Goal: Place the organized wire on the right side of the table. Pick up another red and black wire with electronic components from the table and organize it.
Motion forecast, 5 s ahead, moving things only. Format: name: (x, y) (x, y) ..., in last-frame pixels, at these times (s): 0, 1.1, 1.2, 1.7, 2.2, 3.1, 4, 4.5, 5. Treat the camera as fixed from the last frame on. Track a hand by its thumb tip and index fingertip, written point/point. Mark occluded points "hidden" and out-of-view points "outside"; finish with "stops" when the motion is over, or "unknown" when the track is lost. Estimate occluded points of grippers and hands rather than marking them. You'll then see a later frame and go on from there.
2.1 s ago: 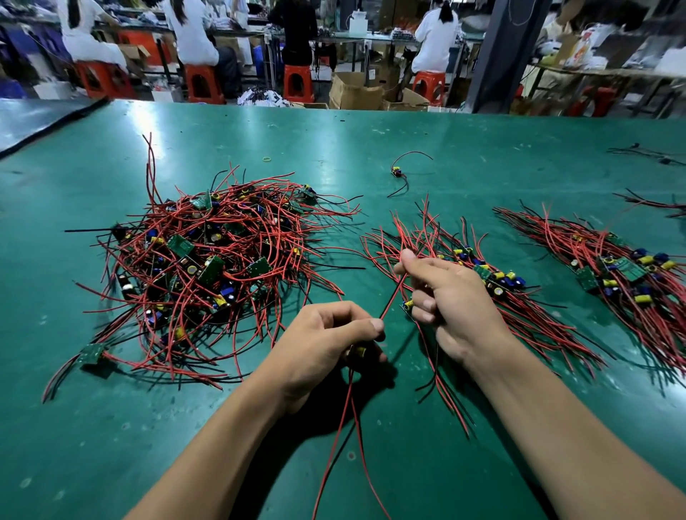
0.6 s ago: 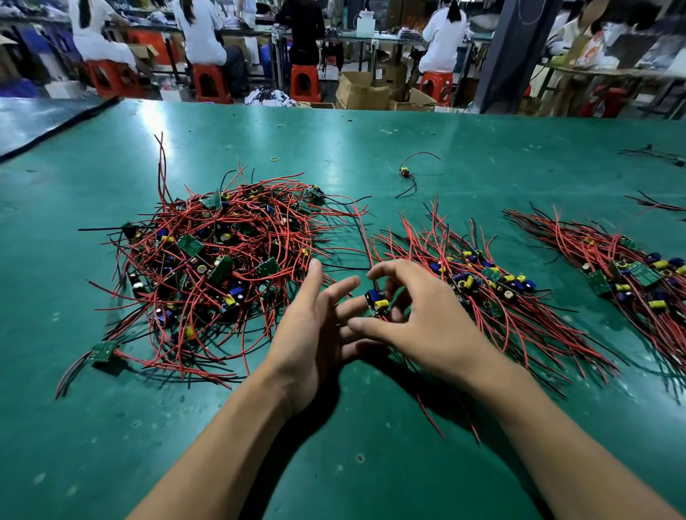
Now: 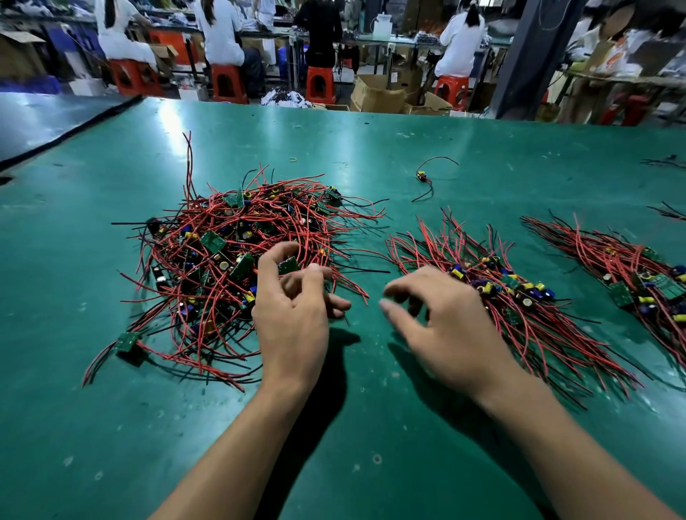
small circuit board with red and black wires: (287, 265) (381, 290) (383, 287) (487, 243) (392, 293) (398, 327) (400, 336) (383, 333) (386, 346)
left hand: (312, 266)/(297, 239) (375, 292)/(381, 276) (374, 291)/(382, 273) (365, 285)/(361, 279) (388, 290)/(401, 290) (412, 332)/(400, 319) (401, 320)/(400, 328) (395, 314)/(394, 322) (403, 324)/(399, 331)
right hand: (380, 310)/(383, 299) (379, 306)/(376, 297) (383, 297)/(379, 292) (482, 243)/(467, 238) (392, 281)/(383, 313) (397, 285)/(399, 303) (390, 290)/(400, 311) (387, 290)/(387, 305) (431, 254)/(426, 275)

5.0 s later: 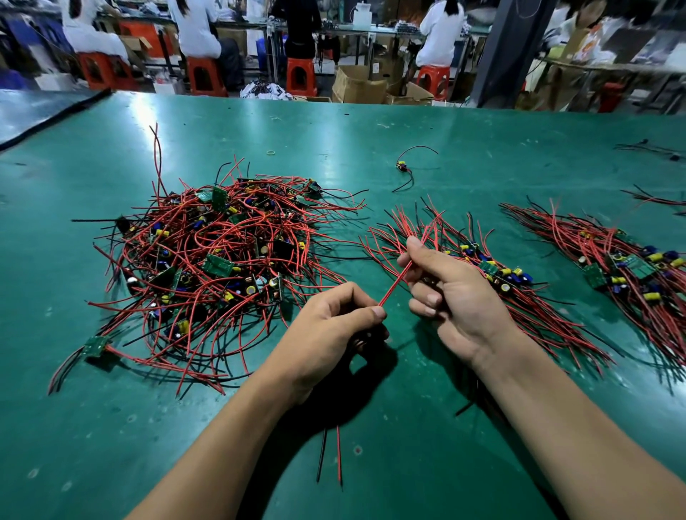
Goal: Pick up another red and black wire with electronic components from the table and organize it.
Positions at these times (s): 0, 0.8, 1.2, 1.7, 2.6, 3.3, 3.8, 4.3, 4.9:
small circuit board with red and black wires: (367, 337) (369, 344) (366, 345) (357, 323) (369, 345) (344, 277) (392, 253) (391, 322) (382, 328)
left hand: (382, 315)/(378, 321) (388, 322)/(382, 329) (385, 326)/(379, 331) (367, 300)/(375, 309) (384, 321)/(385, 329) (336, 252)/(336, 262) (375, 311)/(376, 281) (387, 310)/(392, 312) (386, 317)/(389, 316)
right hand: (408, 243)/(404, 264) (443, 224)/(444, 248) (443, 229)/(447, 250) (368, 293)/(360, 295) (437, 223)/(423, 248) (352, 292)/(354, 285) (405, 239)/(401, 260) (372, 287)/(394, 300) (369, 296)/(360, 300)

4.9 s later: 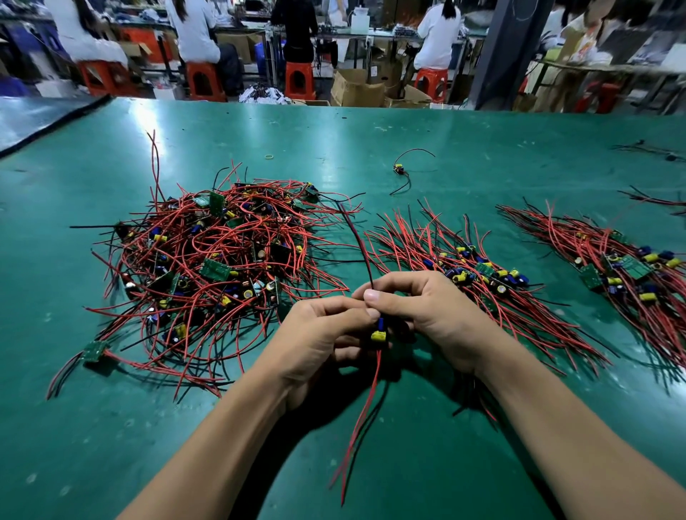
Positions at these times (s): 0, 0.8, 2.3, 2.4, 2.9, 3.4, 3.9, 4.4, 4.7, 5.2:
small circuit board with red and black wires: (378, 330) (374, 327) (373, 336) (374, 336) (371, 333) (364, 325) (367, 329) (368, 333) (368, 337) (372, 316)
left hand: (381, 319)/(385, 318) (372, 314)/(384, 318) (376, 323)/(389, 330) (375, 322)/(387, 329) (375, 320)/(386, 325) (365, 309)/(376, 312) (373, 314)/(383, 320) (377, 318)/(385, 326) (382, 325)/(384, 328) (359, 282)/(383, 301)
right hand: (365, 299)/(356, 303) (366, 299)/(362, 298) (413, 245)/(412, 259) (412, 246)/(411, 255) (430, 233)/(422, 239) (362, 291)/(348, 289) (384, 262)/(400, 269) (420, 241)/(442, 252) (433, 238)/(448, 256) (410, 241)/(403, 246)

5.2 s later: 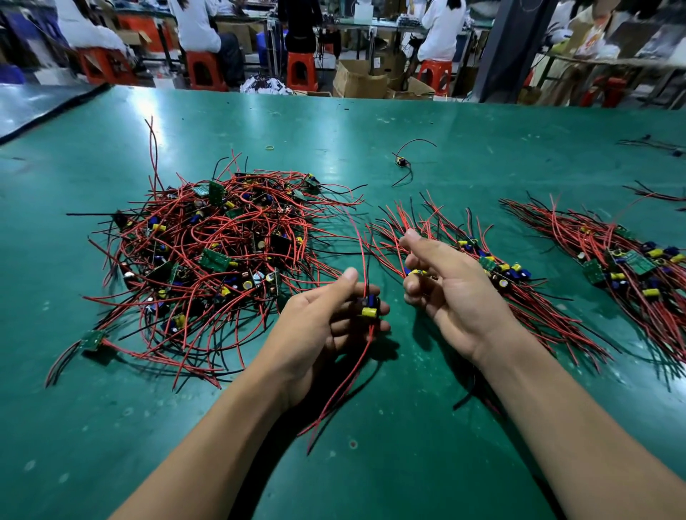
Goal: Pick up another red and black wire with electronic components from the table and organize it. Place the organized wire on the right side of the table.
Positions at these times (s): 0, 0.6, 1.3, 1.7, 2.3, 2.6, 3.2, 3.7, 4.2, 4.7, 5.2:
small circuit board with red and black wires: (370, 308) (393, 290) (457, 269) stops
small circuit board with red and black wires: (274, 280) (274, 280) (266, 280) (288, 290) (412, 243) (423, 239) (342, 287) (366, 318) (363, 327) (358, 336) (355, 337)
left hand: (357, 274)/(381, 293) (337, 255)/(367, 270) (280, 276)/(269, 269) (310, 278)/(297, 280) (341, 271)/(348, 285) (313, 256)/(331, 296) (336, 268)/(354, 278) (371, 307)/(381, 308) (361, 304)/(373, 308) (370, 313)/(371, 323) (362, 304)/(370, 312)
right hand: (409, 233)/(402, 237) (368, 281)/(370, 254) (368, 298)/(369, 296) (364, 297)/(364, 293) (408, 236)/(399, 242) (426, 225)/(403, 234) (345, 283)/(341, 270) (359, 275)/(363, 275) (355, 294)/(346, 295) (361, 278)/(373, 291) (363, 280)/(369, 291)

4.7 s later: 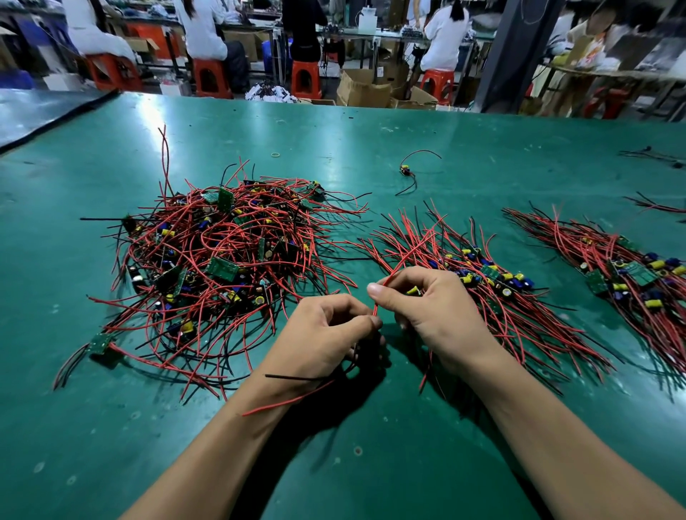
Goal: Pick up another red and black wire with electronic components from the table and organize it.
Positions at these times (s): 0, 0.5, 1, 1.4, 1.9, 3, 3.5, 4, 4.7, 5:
small circuit board with red and black wires: (367, 344) (364, 345) (363, 346) (369, 352) (364, 343) (367, 362) (365, 351) (350, 288) (373, 276) (379, 309)
left hand: (378, 321)/(379, 331) (369, 312)/(378, 320) (380, 318)/(377, 332) (388, 325)/(385, 340) (376, 317)/(380, 328) (389, 335)/(388, 348) (383, 325)/(384, 339) (336, 263)/(342, 272) (359, 281)/(370, 284) (372, 296)/(371, 300)
right hand: (369, 286)/(381, 299) (371, 288)/(377, 300) (373, 289)/(378, 305) (401, 262)/(408, 271) (380, 296)/(370, 298) (428, 239)/(438, 262) (435, 227)/(420, 253) (351, 319)/(358, 303) (378, 270)/(371, 285) (372, 289)/(373, 296)

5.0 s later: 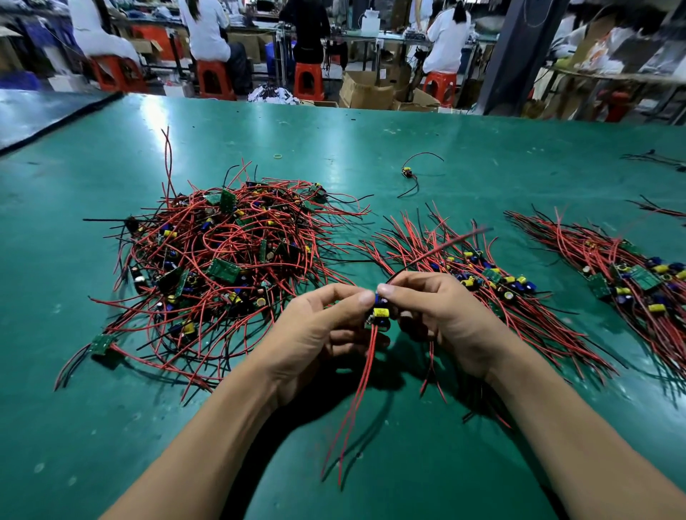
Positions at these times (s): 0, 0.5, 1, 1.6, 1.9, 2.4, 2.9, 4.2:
small circuit board with red and black wires: (381, 312) (374, 325) (376, 333) (372, 332) (378, 332) (370, 361) (370, 356) (371, 363)
left hand: (374, 299)/(373, 303) (373, 317)/(377, 317) (382, 316)/(388, 319) (378, 317)/(379, 322) (387, 311)/(375, 323) (392, 342)/(384, 350) (389, 339)/(387, 345) (387, 340)/(387, 349)
right hand: (374, 292)/(375, 299) (365, 297)/(365, 303) (365, 290)/(377, 306) (365, 287)/(370, 302) (367, 288)/(383, 294) (377, 282)/(401, 292) (424, 246)/(434, 267) (430, 247)/(430, 266)

